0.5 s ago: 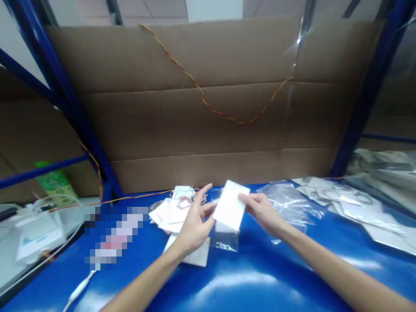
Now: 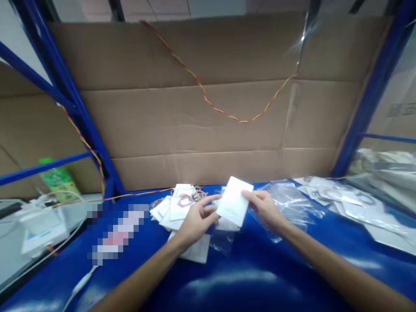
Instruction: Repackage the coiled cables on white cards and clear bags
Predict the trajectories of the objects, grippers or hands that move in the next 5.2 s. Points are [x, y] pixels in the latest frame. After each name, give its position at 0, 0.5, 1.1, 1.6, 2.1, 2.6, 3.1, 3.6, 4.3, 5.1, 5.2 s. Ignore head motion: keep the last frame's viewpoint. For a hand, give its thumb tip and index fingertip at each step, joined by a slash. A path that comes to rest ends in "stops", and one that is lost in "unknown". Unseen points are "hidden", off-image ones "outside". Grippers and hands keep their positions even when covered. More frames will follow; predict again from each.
white card: [235, 201] [249, 195] [246, 203] [238, 191] [235, 189] [232, 194] [231, 196] [231, 196] [235, 194] [241, 189] [247, 186]
clear plastic bag: [222, 236] [214, 228] [215, 224] [216, 224] [223, 234] [224, 237] [224, 245] [224, 243] [227, 238] [221, 244] [221, 243]
left hand: [224, 213]/[223, 198] [214, 200]/[215, 201] [214, 199]/[215, 201] [215, 200]/[216, 204] [223, 207]/[222, 214] [228, 213]/[222, 221] [230, 217]/[225, 226] [229, 215]/[227, 223] [229, 216]/[226, 222] [229, 214]/[220, 224] [228, 213]/[221, 222]
right hand: [241, 192]/[238, 202] [248, 187]/[245, 193] [243, 190]/[241, 181] [239, 197]/[243, 207] [237, 197]/[236, 203] [233, 203]/[235, 212] [234, 206]/[238, 179] [238, 200]/[243, 180] [242, 194]/[248, 180] [249, 190]/[257, 176] [253, 187]/[264, 173]

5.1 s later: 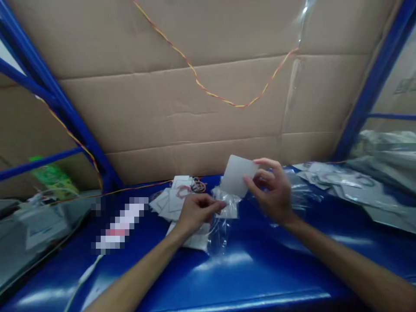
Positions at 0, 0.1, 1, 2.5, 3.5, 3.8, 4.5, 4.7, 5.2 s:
white card: [239, 177] [244, 174] [226, 191] [223, 220] [232, 209] [231, 212] [226, 226] [225, 229] [220, 196]
clear plastic bag: [220, 231] [220, 230] [224, 223] [223, 217] [232, 204] [232, 207] [227, 223] [225, 226] [219, 192]
coiled pink cable: hidden hidden hidden hidden [191, 220] [196, 217] [206, 194] [209, 187] [218, 166]
left hand: [227, 203]/[218, 212] [226, 202]/[219, 211] [225, 201]/[220, 212] [227, 201]/[226, 200] [202, 191]/[197, 199] [197, 215]/[199, 212] [214, 197]/[214, 198] [219, 194]/[216, 193] [219, 177]/[219, 179]
right hand: [246, 178]/[254, 163] [250, 174]/[261, 160] [235, 190]/[239, 177] [235, 189]/[231, 182] [234, 188]/[233, 187] [232, 190]/[232, 190] [227, 205]/[224, 204] [225, 207]/[222, 206] [224, 179]/[220, 177]

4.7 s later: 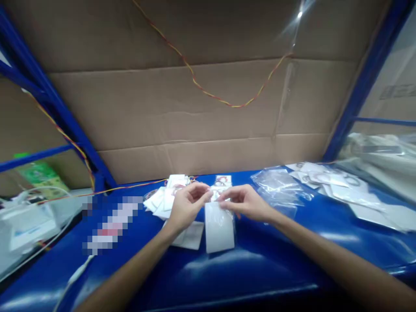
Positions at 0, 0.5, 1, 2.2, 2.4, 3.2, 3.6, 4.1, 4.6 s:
white card: [219, 227] [214, 195] [215, 207] [215, 203] [213, 203] [219, 212] stops
clear plastic bag: [220, 224] [214, 191] [216, 204] [216, 199] [214, 200] [219, 209] stops
coiled pink cable: [204, 185] [214, 166] [214, 182] [232, 165] [231, 175] [219, 184] [218, 186] [221, 189] [223, 190]
left hand: [214, 193]/[211, 192] [215, 176]/[215, 178] [213, 190]/[208, 189] [212, 186]/[205, 188] [213, 187]/[207, 188] [222, 195]/[219, 189] stops
right hand: [219, 206]/[217, 205] [218, 178]/[215, 176] [218, 192]/[214, 189] [234, 171]/[232, 166] [231, 174]/[227, 172] [224, 185]/[220, 182] [224, 190]/[216, 186] [224, 186]/[219, 187] [224, 192]/[224, 196]

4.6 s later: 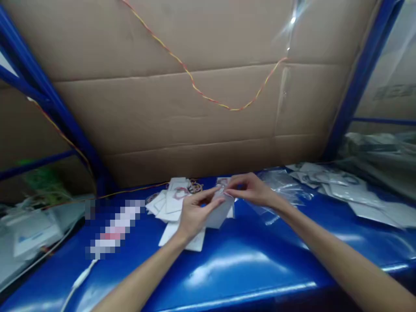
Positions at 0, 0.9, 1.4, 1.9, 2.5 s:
left hand: [223, 198]/[220, 187] [216, 188]/[213, 185] [219, 192]/[217, 188] [217, 190]/[215, 186] [214, 190]/[214, 186]
right hand: [225, 193]/[225, 197] [225, 184]/[219, 184] [224, 183]/[225, 186] [220, 193]/[218, 195] [219, 194]/[216, 186]

